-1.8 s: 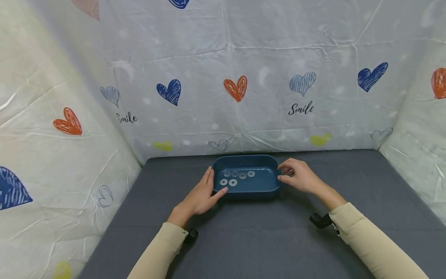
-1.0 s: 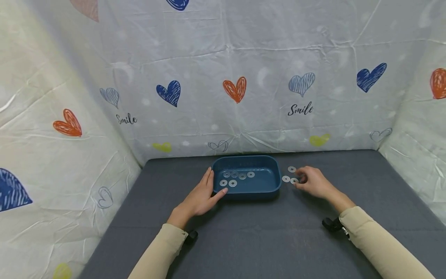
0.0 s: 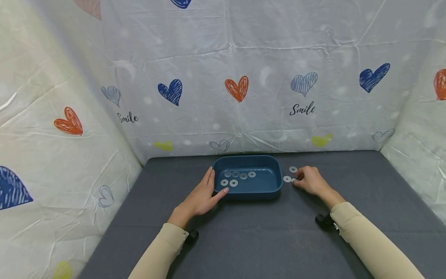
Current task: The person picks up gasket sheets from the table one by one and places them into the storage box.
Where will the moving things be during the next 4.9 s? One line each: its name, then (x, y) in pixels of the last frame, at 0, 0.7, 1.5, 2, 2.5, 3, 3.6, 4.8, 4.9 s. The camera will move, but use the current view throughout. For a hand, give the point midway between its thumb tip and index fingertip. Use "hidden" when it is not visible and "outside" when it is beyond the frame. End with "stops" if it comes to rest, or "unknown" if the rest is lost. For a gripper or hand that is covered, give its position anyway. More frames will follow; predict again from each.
silver metal washer: (295, 181) (295, 180) (296, 179) (294, 177) (287, 174) (275, 172) (255, 172) (242, 183) (242, 183)
right hand: (279, 179) (280, 180) (280, 178) (277, 176) (270, 175) (259, 173) (240, 173) (227, 182) (227, 182)

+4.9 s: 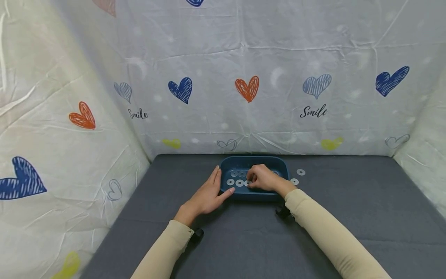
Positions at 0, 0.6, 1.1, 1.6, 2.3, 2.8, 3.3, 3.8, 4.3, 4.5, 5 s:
right hand: (233, 181) (240, 180) (251, 180) (267, 180) (284, 175) (288, 171) (287, 169) stops

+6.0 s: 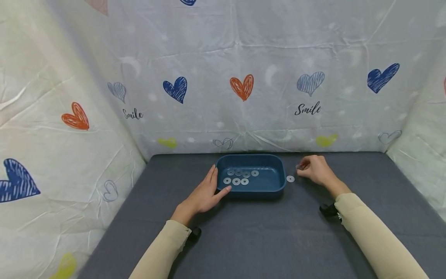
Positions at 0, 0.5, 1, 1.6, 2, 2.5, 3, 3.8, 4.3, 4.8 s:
silver metal washer: (299, 167) (300, 167) (294, 170) (280, 167) (267, 168) (257, 170) (254, 174) (254, 179) stops
right hand: (283, 167) (284, 168) (278, 170) (264, 168) (252, 168) (242, 171) (239, 174) (238, 177) (243, 175) (254, 174)

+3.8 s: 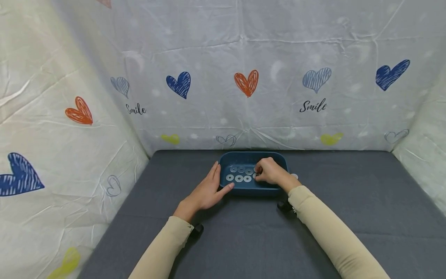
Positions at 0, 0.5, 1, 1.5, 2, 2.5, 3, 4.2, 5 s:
right hand: (241, 174) (246, 172) (258, 172) (272, 169) (282, 169) (282, 173) (279, 173) (278, 174) (281, 172)

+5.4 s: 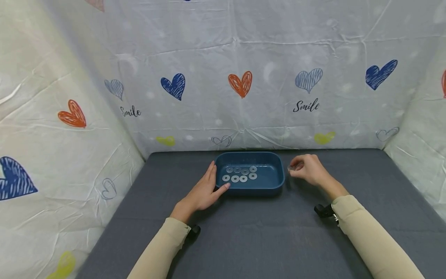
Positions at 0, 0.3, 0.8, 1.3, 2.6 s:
silver metal washer: (290, 168) (288, 164) (274, 164) (259, 168) (253, 182)
right hand: (274, 168) (272, 165) (259, 164) (243, 169) (237, 182)

